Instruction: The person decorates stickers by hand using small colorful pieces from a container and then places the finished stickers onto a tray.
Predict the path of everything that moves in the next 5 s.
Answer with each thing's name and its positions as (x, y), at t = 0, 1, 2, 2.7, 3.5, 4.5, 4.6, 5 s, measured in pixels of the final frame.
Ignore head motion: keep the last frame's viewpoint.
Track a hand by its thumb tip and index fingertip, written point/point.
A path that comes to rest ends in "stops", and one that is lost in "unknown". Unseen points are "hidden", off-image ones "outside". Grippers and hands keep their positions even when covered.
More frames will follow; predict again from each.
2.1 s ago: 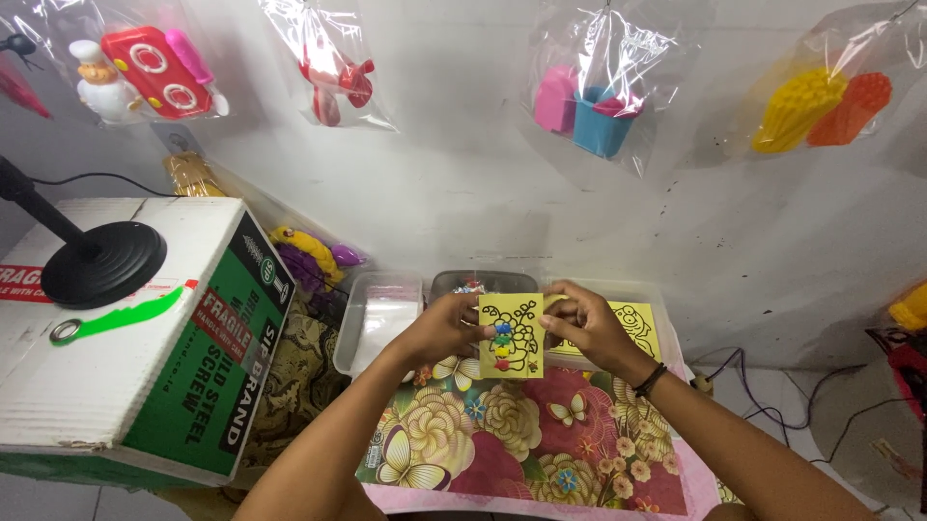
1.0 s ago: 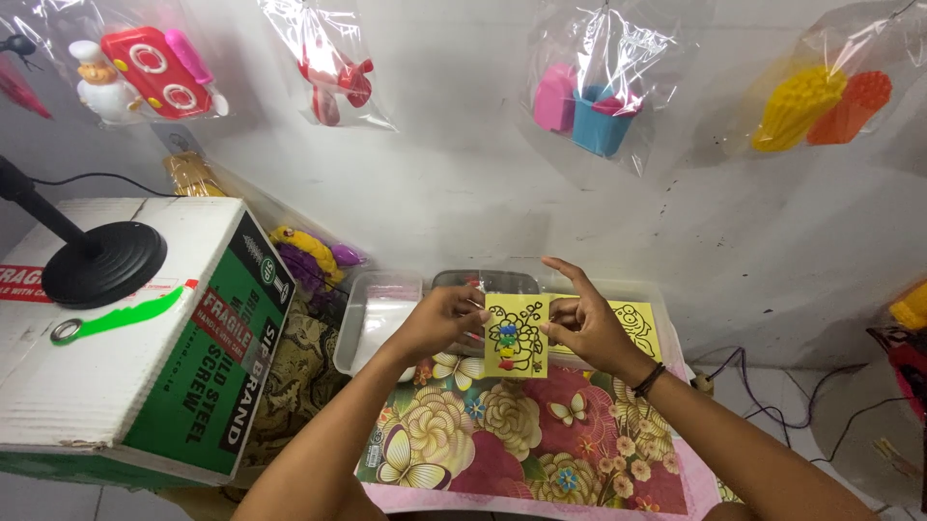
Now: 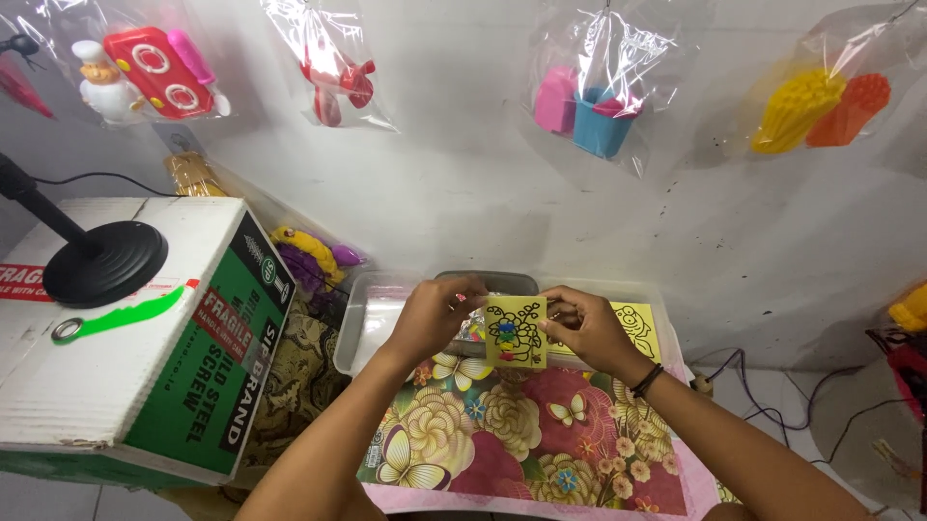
yellow picture card with colorful pieces in a clear sleeve: (516, 331) (507, 341) (515, 351) (505, 360) (510, 363) (508, 360) (507, 359) (501, 352)
left hand: (482, 301)/(487, 293) (470, 310)/(470, 318) (482, 321)/(486, 312) (477, 331)/(472, 329) (478, 329)/(473, 336) (482, 347)/(471, 340) (480, 344)/(469, 337) (475, 329)/(464, 330)
right hand: (547, 323)/(536, 300) (546, 313)/(538, 324) stops

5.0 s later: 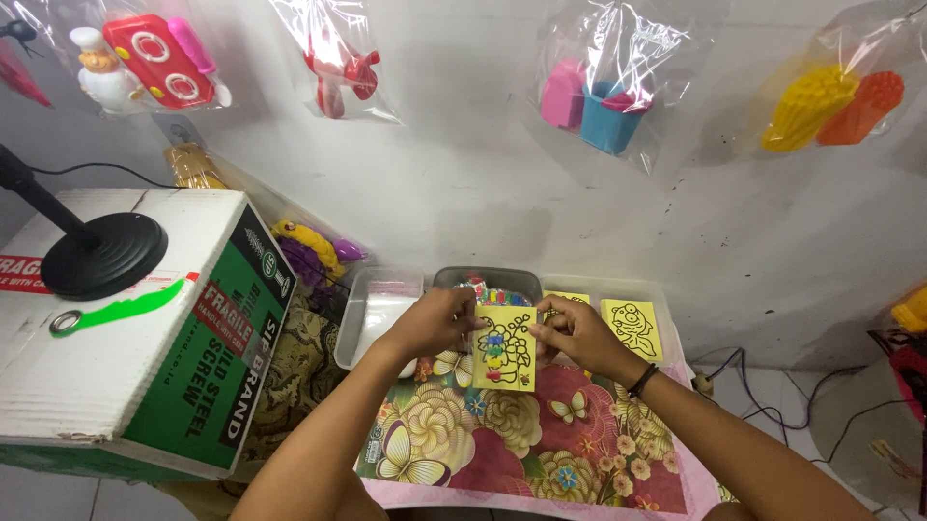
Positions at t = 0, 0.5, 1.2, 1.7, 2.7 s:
yellow picture card with colorful pieces in a clear sleeve: (504, 347) (510, 336) (508, 333) (535, 307) (808, 439)
left hand: (478, 324)/(467, 324) (488, 326)/(477, 330) (486, 329)/(470, 337) (489, 316)/(475, 343) (459, 320)/(451, 334)
right hand: (535, 326)/(536, 319) (543, 317)/(546, 321) (539, 336)/(544, 340) (568, 309)/(569, 311) (819, 460)/(838, 442)

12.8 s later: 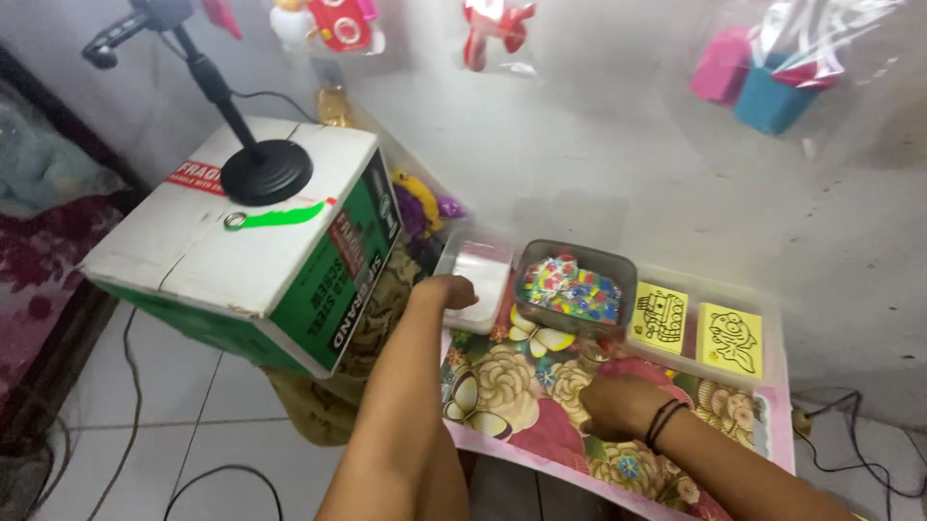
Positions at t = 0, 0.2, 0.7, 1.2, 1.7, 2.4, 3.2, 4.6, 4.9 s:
empty clear plastic sleeve: hidden hidden hidden hidden (364, 281) (343, 291) (331, 289) (384, 261) (407, 258)
left hand: (469, 297)/(463, 296) (472, 298)/(466, 297) (445, 305)/(445, 299) (418, 296)/(417, 294) (363, 289)/(370, 283) (340, 291)/(350, 285) (316, 292)/(328, 273) (371, 270)/(378, 233) (373, 276)/(385, 236)
right hand: (588, 427)/(603, 415) (589, 428)/(606, 415) (574, 416)/(589, 397) (590, 399)/(582, 376) (550, 399)/(504, 367) (482, 296)/(424, 304) (480, 285)/(455, 302) (473, 287)/(452, 294) (465, 271)/(457, 264)

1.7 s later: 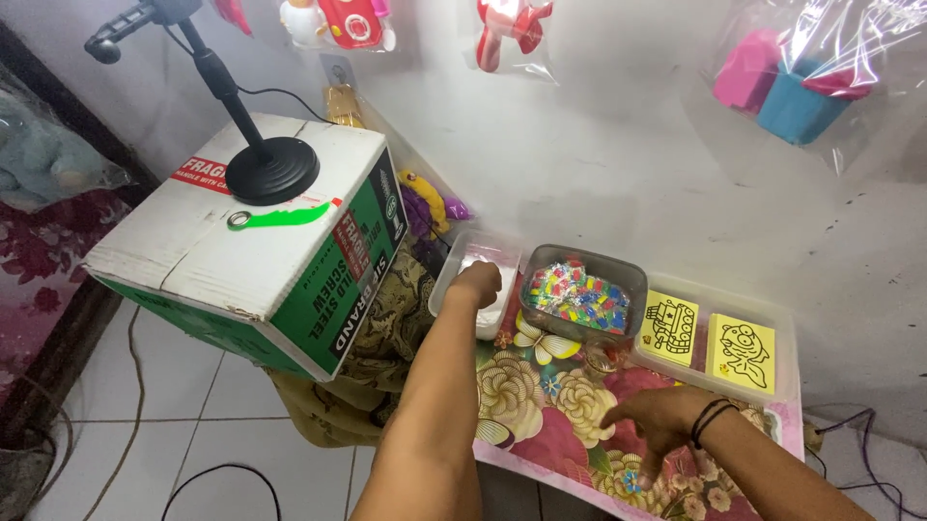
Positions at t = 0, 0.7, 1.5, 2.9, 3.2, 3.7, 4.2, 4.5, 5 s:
empty clear plastic sleeve: (490, 287) (469, 288) (463, 282) (539, 278) (556, 284) (564, 284) stops
left hand: (486, 294)/(493, 291) (467, 287)/(477, 285) (450, 279)/(466, 267) (523, 282)/(545, 252) (522, 287)/(549, 257) (520, 290)/(548, 268) (524, 293)/(549, 271) (526, 293)/(550, 268) (533, 292)/(545, 278)
right hand: (650, 485)/(601, 429) (611, 350)/(551, 332) (607, 339)/(577, 343) (601, 338)/(577, 335) (603, 319)/(597, 310) (609, 309)/(609, 314) (620, 315)/(626, 323) (598, 323)/(602, 286) (596, 297)/(595, 295)

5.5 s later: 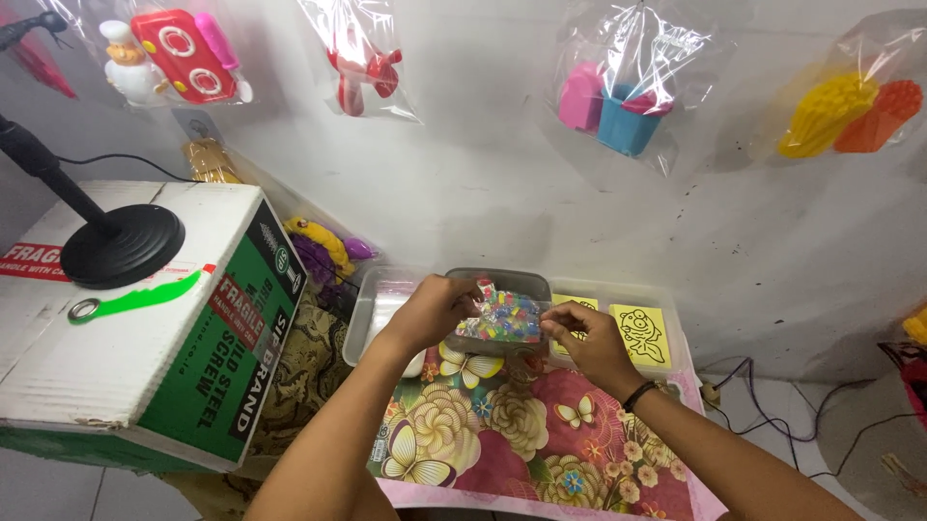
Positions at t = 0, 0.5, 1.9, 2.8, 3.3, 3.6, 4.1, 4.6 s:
empty clear plastic sleeve: (507, 318) (507, 320) (523, 328) (531, 322) (540, 321) (540, 307) (535, 307) (529, 308)
left hand: (478, 315)/(480, 307) (473, 314)/(481, 302) (496, 332)/(501, 315) (509, 334)/(520, 310) (508, 327)/(512, 320) (506, 317)/(509, 315) (498, 318)/(501, 317) (498, 317)/(499, 317)
right hand: (546, 324)/(542, 319) (546, 336)/(540, 327) (563, 317)/(532, 320) (574, 309)/(551, 327) (575, 309)/(555, 321) (613, 293)/(581, 301) (610, 355)/(636, 330) (625, 349)/(633, 347)

